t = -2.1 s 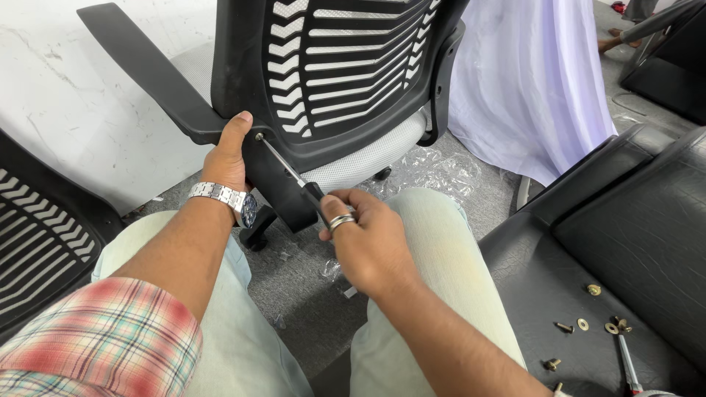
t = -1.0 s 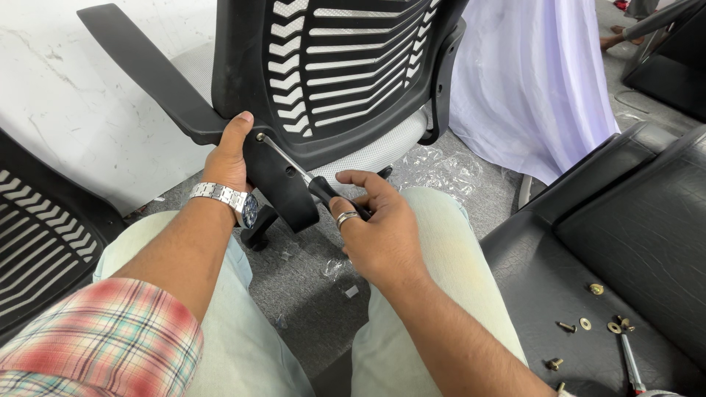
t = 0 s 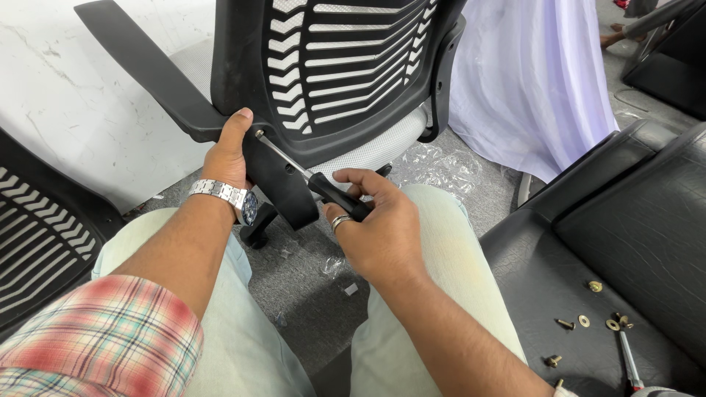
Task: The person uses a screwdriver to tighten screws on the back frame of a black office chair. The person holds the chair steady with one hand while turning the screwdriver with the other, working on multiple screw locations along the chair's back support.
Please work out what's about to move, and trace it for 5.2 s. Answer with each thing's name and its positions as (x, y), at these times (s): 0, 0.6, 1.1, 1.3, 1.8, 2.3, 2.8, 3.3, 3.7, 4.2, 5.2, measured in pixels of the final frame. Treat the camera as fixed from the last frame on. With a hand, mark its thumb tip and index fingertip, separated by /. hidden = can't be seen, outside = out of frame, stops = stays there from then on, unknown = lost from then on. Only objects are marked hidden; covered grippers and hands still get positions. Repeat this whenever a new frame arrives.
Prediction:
left hand: (246, 109)/(255, 119) (247, 108)/(255, 118) (241, 104)/(255, 115) (231, 103)/(253, 114) (238, 103)/(256, 127) (239, 153)/(256, 169) (267, 142)/(288, 157) (279, 146)/(290, 158) (276, 145)/(290, 155) (274, 144)/(288, 153) (270, 142)/(283, 150)
right hand: (327, 211)/(337, 181) (330, 211)/(341, 175) (330, 214)/(341, 185) (330, 211)/(341, 186) (324, 207)/(338, 194) (327, 209)/(340, 196) (326, 213)/(337, 193) (333, 196)/(330, 204) (324, 213)/(333, 186) (331, 201)/(333, 194) (315, 219)/(324, 173)

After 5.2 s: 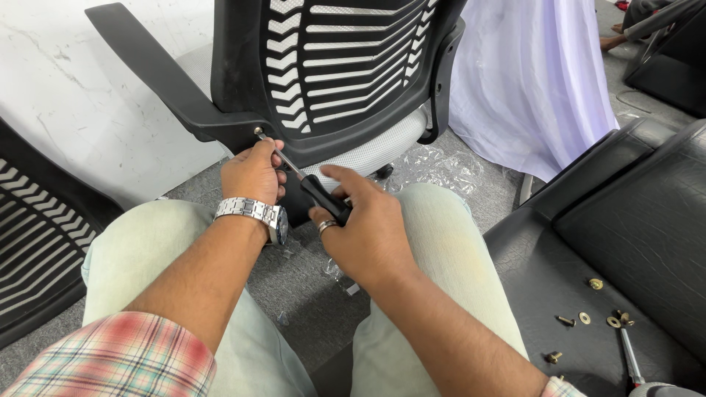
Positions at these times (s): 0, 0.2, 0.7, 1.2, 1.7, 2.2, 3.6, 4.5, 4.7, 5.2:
black-handled screwdriver: (310, 185) (307, 188) (313, 181) (314, 185) (311, 186) (310, 185) (321, 180) (357, 174) (359, 174) (382, 172)
black office chair with slatted back: (330, 85) (330, 85) (330, 85) (330, 85) (330, 85) (328, 81) (309, 78) stops
left hand: (272, 140)/(284, 148) (271, 139)/(283, 147) (270, 136)/(284, 146) (274, 140)/(285, 151) (253, 129)/(259, 149) (233, 88)/(198, 79) (164, 56)/(142, 58) (163, 53)/(145, 65) (166, 59)/(146, 69) (223, 112)/(130, 101)
right hand: (317, 215)/(325, 169) (327, 196)/(318, 195) (326, 209)/(331, 185) (323, 208)/(331, 195) (319, 203)/(323, 197) (320, 203)/(322, 197) (328, 198)/(332, 189) (358, 191)/(363, 181) (360, 191)/(366, 182) (381, 186)/(384, 179)

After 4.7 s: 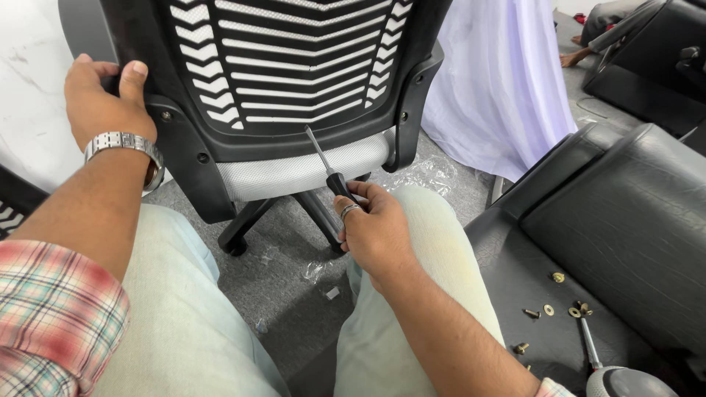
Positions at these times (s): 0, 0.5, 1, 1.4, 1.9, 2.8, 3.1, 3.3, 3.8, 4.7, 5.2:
black-handled screwdriver: (335, 182) (359, 179) (371, 182) (383, 183) (368, 214) (366, 220) (362, 223) (362, 224) (363, 226) (368, 218) (368, 221)
black office chair with slatted back: (287, 89) (290, 88) (288, 92) (258, 98) (207, 111) (215, 128) stops
left hand: (137, 68)/(117, 78) (198, 121)/(100, 110) (200, 134)/(128, 127) (154, 136)/(61, 131) (99, 139)/(38, 149) (351, 187)/(356, 197) (355, 190)/(360, 200) (356, 194)/(362, 203) (358, 197)/(365, 204) (359, 194)/(369, 198) (357, 190)/(367, 197)
right hand: (336, 198)/(343, 189) (357, 193)/(361, 187) (370, 196)/(371, 190) (382, 194)/(384, 189) (371, 228)/(368, 221) (374, 234)/(365, 226) (373, 236)/(357, 229) (374, 238)/(356, 231) (374, 242)/(359, 232) (366, 240)/(375, 225) (381, 226)/(364, 235)

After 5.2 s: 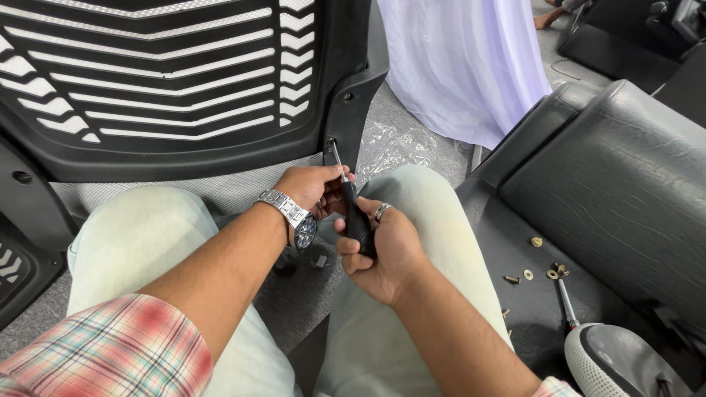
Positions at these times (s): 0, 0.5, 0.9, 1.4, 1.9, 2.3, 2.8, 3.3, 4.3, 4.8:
black-handled screwdriver: (350, 196) (351, 194) (349, 193) (349, 193) (346, 199) (346, 198) (344, 201) (346, 206) (341, 206) (341, 211)
right hand: (363, 200)/(346, 210) (365, 198)/(350, 205) (352, 200)/(340, 204) (356, 203)/(344, 203) (351, 209)/(338, 211) (345, 209)/(341, 218) (347, 211)/(336, 218) (359, 207)/(339, 213) (343, 214)/(329, 225) (347, 215)/(328, 228)

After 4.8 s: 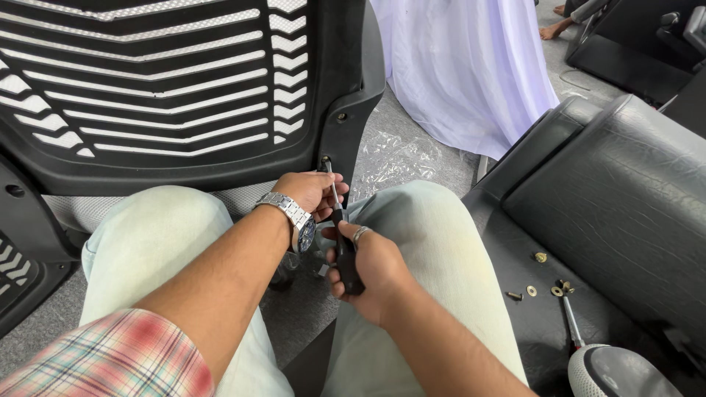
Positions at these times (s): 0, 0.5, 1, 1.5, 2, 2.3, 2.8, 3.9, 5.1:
right hand: (346, 227)/(326, 239) (335, 233)/(343, 242) (335, 221)/(322, 232) (348, 224)/(325, 236) (329, 225)/(322, 238) (342, 229)/(320, 240) (324, 232)/(321, 242) (345, 218)/(324, 226) (337, 223)/(336, 230)

